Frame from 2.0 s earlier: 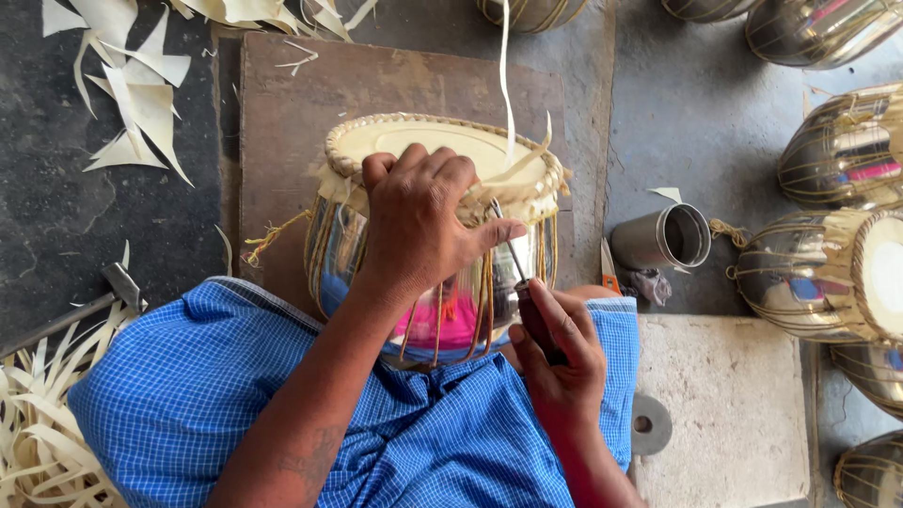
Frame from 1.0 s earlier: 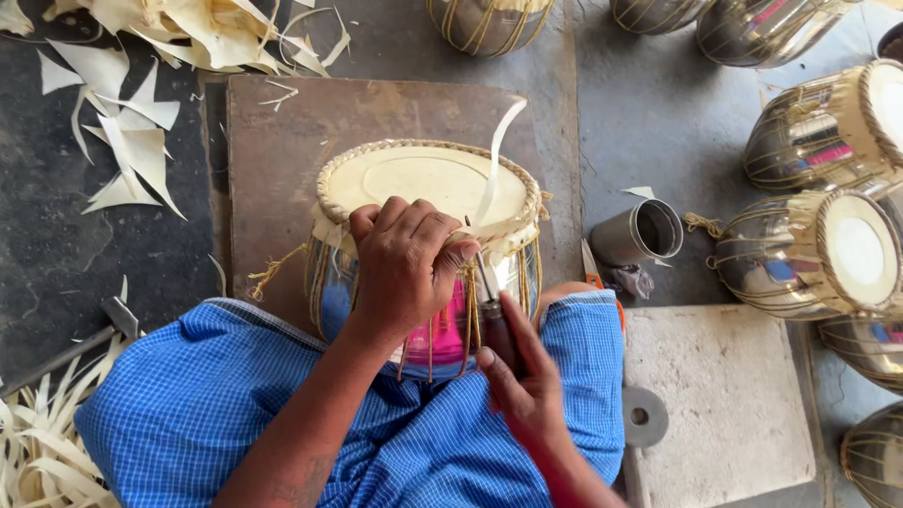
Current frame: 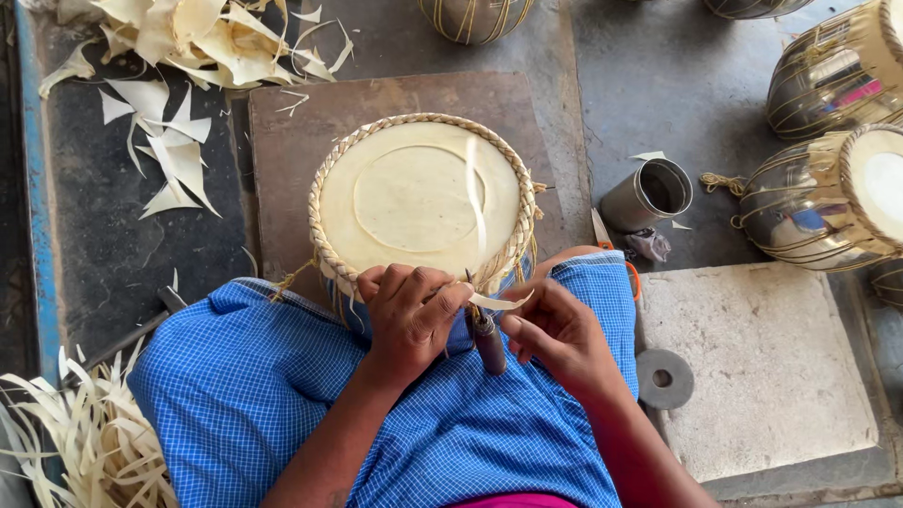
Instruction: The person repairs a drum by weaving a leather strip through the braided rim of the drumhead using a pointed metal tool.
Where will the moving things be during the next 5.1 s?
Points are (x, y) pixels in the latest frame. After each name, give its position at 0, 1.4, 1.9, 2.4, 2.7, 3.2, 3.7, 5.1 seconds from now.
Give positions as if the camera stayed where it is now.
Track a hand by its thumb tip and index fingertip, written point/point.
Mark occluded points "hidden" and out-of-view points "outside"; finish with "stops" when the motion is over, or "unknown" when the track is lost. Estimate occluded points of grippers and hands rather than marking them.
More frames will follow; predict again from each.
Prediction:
metal tabla drum with cream head and braided rim: (422, 230) (419, 218) (417, 216) (418, 224) (417, 222) (432, 201) (428, 191) (414, 204)
awl with wooden handle: (485, 336) (485, 336) (485, 336) (485, 336) (485, 336) (483, 288) (476, 367) (491, 416)
cream leather lacing strip: (494, 301) (453, 271) (453, 264) (458, 268) (454, 265) (457, 181) (451, 53) (480, 278)
left hand: (463, 295)/(470, 289) (468, 285)/(455, 280) (471, 277)/(456, 275) (474, 278)/(458, 275) (470, 283)/(460, 276) (466, 212)/(459, 189) (443, 149)/(434, 138) (456, 275)/(463, 253)
right hand: (508, 316)/(501, 293) (475, 296)/(485, 286) (490, 298)/(494, 289) (479, 276)/(492, 269) (485, 288)/(501, 284) (476, 303)/(470, 257) (477, 392)/(473, 364) (469, 296)/(486, 285)

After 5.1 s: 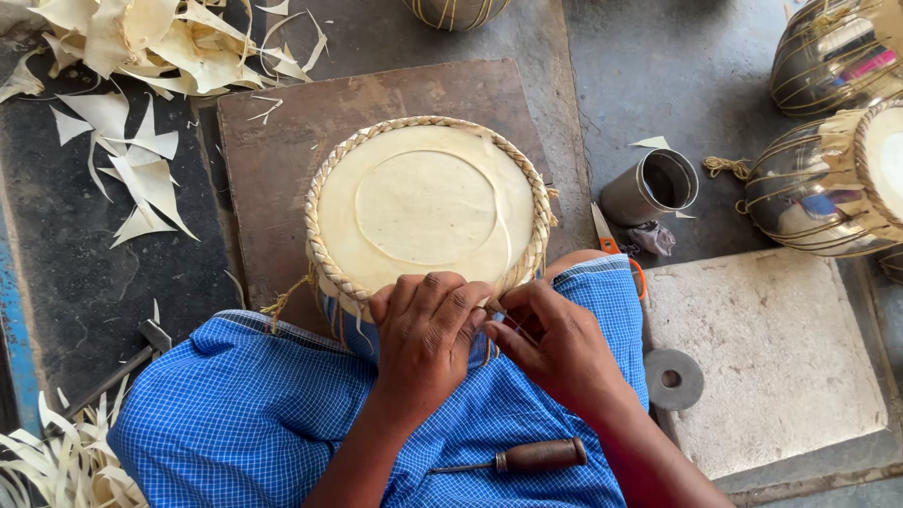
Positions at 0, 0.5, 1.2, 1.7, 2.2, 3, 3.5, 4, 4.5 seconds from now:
metal tabla drum with cream head and braided rim: (427, 234) (429, 226) (439, 241) (441, 227) (439, 221) (430, 221) (430, 220) (438, 237) (441, 254)
awl with wooden handle: (522, 457) (522, 457) (518, 457) (558, 324) (548, 322) (520, 316) (517, 302) (506, 339) (516, 366)
cream leather lacing strip: (505, 313) (500, 296) (459, 129) (459, 129) (459, 129) (459, 129) (459, 129) (459, 129) (515, 337)
left hand: (479, 311)/(486, 287) (481, 308)/(474, 287) (500, 287)/(484, 284) (483, 215)/(465, 208) (520, 257)/(471, 208) (519, 247)/(461, 218) (505, 236)/(459, 224) (492, 280)/(488, 272) (485, 308)/(498, 298)
right hand: (492, 329)/(510, 315) (499, 315)/(508, 313) (525, 476)/(520, 446) (565, 356)/(559, 303) (549, 346)/(552, 291) (531, 333)/(523, 294) (518, 316)/(512, 278) (498, 360)/(513, 313) (532, 357)/(521, 366)

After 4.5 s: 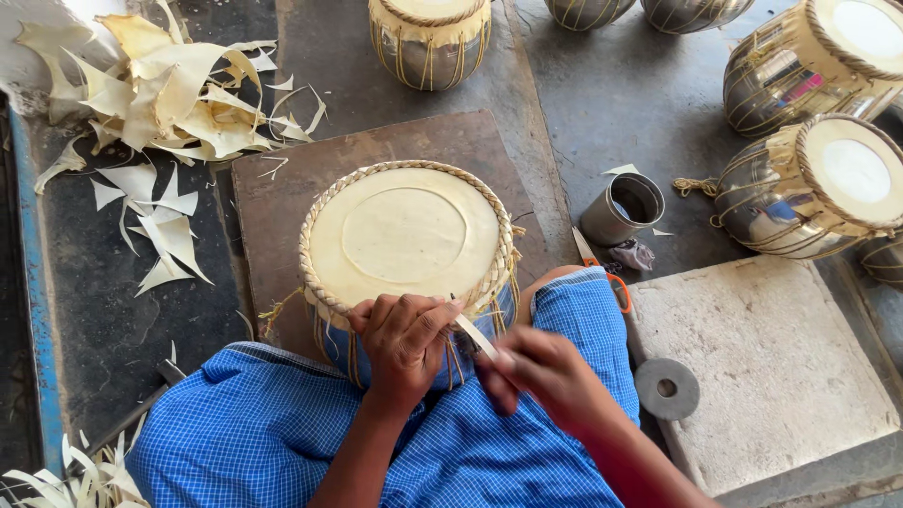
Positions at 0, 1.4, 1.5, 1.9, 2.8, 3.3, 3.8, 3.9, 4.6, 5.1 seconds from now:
metal tabla drum with cream head and braided rim: (408, 268) (403, 262) (404, 261) (400, 261) (413, 261) (412, 262) (387, 247) (389, 247) (400, 256) (399, 262)
awl with wooden handle: (494, 381) (494, 381) (494, 381) (494, 381) (487, 337) (554, 353) (498, 335) (513, 337) (502, 353) (606, 310)
cream leather lacing strip: (476, 336) (431, 289) (431, 288) (447, 291) (450, 233) (495, 329) (454, 318) (457, 317) (476, 337) (484, 336)
left hand: (451, 314)/(459, 303) (445, 310)/(434, 300) (444, 309)/(432, 299) (461, 314)/(448, 298) (464, 274)/(456, 259) (450, 306)/(459, 295) (439, 308)/(443, 288) (442, 310)/(442, 287) (446, 312)/(453, 299) (464, 309)/(441, 275)
right hand: (498, 359)/(490, 369) (488, 297)/(490, 257) (487, 296)/(489, 260) (470, 305)/(470, 265) (481, 354)/(483, 341) (526, 348)/(535, 350) (468, 334)/(493, 332) (484, 331)/(502, 329) (474, 357)/(496, 360) (545, 334)/(550, 344)

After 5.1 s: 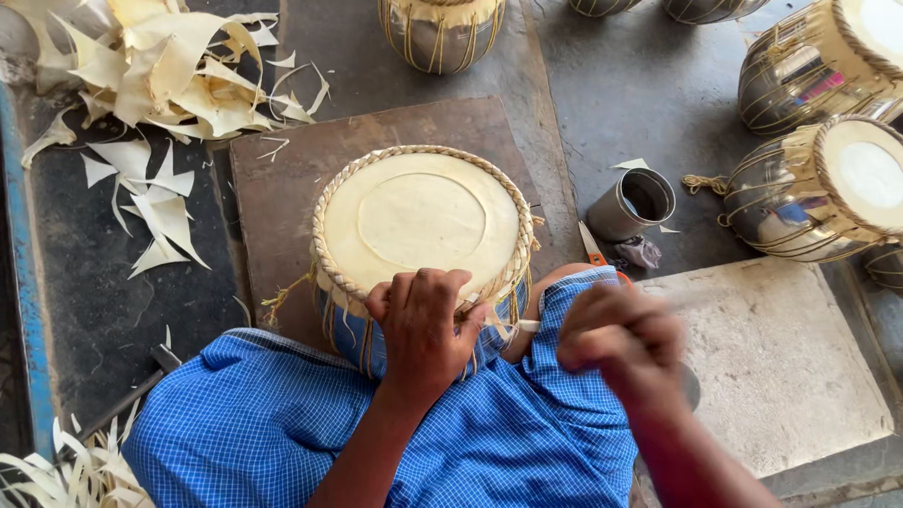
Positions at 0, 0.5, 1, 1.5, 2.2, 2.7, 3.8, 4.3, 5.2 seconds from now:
metal tabla drum with cream head and braided rim: (420, 258) (418, 268) (460, 246) (399, 233) (407, 237) (423, 244) (420, 241) (412, 250) (414, 257)
awl with wooden handle: (638, 317) (488, 247) (614, 258) (703, 225) (688, 181) (594, 234) (426, 205) (432, 220) (404, 227)
left hand: (486, 308)/(466, 274) (486, 310)/(458, 283) (493, 317)/(468, 310) (450, 309)/(418, 311) (458, 345)/(430, 337) (433, 308)/(425, 298) (432, 323)/(424, 309) (429, 317)/(425, 300) (423, 315)/(418, 296)
right hand: (579, 343)/(582, 353) (460, 271)/(475, 230) (620, 288)/(621, 260) (698, 236)/(717, 220) (694, 199)/(700, 181) (610, 207)/(607, 188) (485, 180)/(470, 188) (485, 165)/(468, 176) (426, 181)/(408, 187)

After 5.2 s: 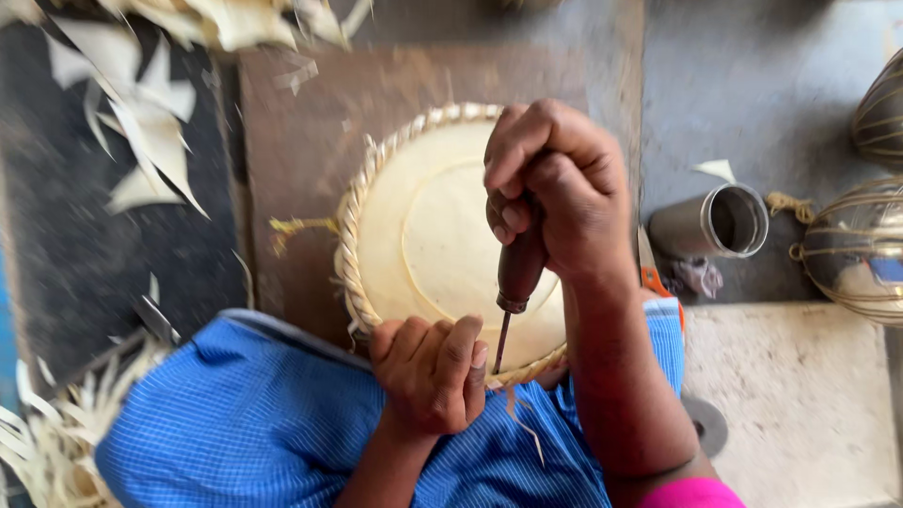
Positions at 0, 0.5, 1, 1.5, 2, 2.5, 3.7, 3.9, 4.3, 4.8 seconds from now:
metal tabla drum with cream head and braided rim: (463, 246) (475, 224) (484, 247) (498, 264) (478, 252) stops
awl with wooden handle: (519, 268) (500, 293) (482, 316) (537, 283) (545, 294) (564, 244) (500, 310) stops
cream leather lacing strip: hidden hidden hidden hidden hidden (17, 491) (461, 473) (512, 479) (755, 299) (691, 213)
left hand: (479, 342)/(474, 313) (460, 329)/(453, 312) (473, 369)/(465, 350) (529, 371)/(506, 357) (72, 493)/(59, 492) outside (437, 446)/(431, 443) (494, 455)/(487, 446) (501, 454)/(494, 434) (471, 449)/(463, 435)
right hand: (523, 168)/(501, 177) (424, 246)/(417, 262) (451, 255)/(464, 243) (541, 212)/(538, 201) (564, 264)/(562, 248) (587, 217)/(568, 212) outside/(488, 495) (533, 503)/(529, 473) (798, 348)/(790, 326) (699, 215)/(698, 208)

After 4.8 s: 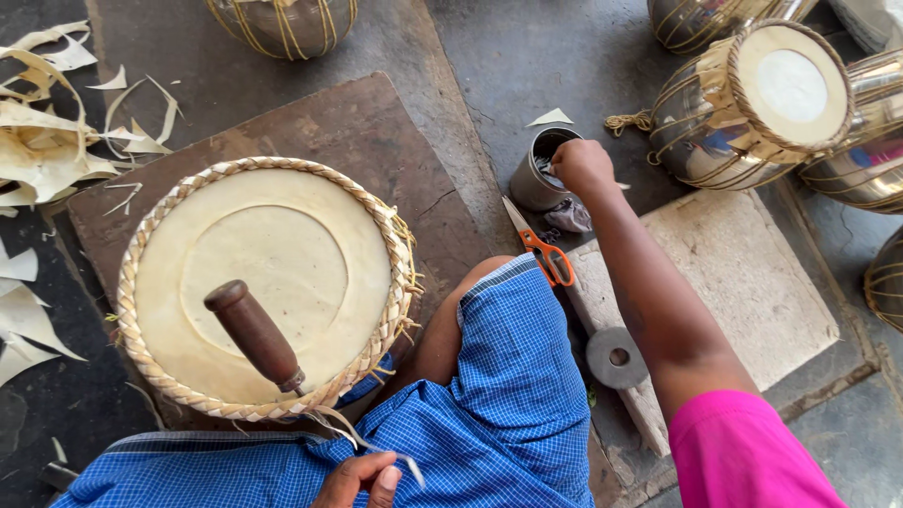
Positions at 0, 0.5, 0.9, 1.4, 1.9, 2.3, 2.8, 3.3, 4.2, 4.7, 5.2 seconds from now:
cream leather lacing strip: (370, 444) (370, 444) (370, 444) (370, 444) (370, 444) (336, 426) (353, 431) (357, 427) (370, 413) (377, 405) (381, 401)
cream leather lacing strip: (550, 169) (569, 178) (382, 485) outside outside outside outside outside outside outside outside
small flat knife: hidden hidden hidden hidden hidden (317, 421) (335, 406) (337, 405) (345, 399) (347, 395) (353, 396)
left hand: (390, 466)/(385, 455) (419, 459)/(415, 450) (349, 435)/(365, 419) (362, 499)/(371, 483) (350, 495)/(354, 483) (298, 431)/(302, 417) (320, 413)/(332, 405) (319, 411)/(333, 402) (329, 405)/(345, 395) (339, 402)/(351, 393) (345, 402)/(351, 391)
right hand: (556, 170)/(555, 163) (593, 223)/(597, 208) (423, 486)/(421, 458) (368, 487)/(386, 472) (366, 468)/(386, 465) (337, 412)/(346, 395) (339, 403)/(348, 390) (335, 406)/(345, 392) (338, 401)/(348, 388) (340, 398)/(350, 385) (306, 331)/(325, 320)

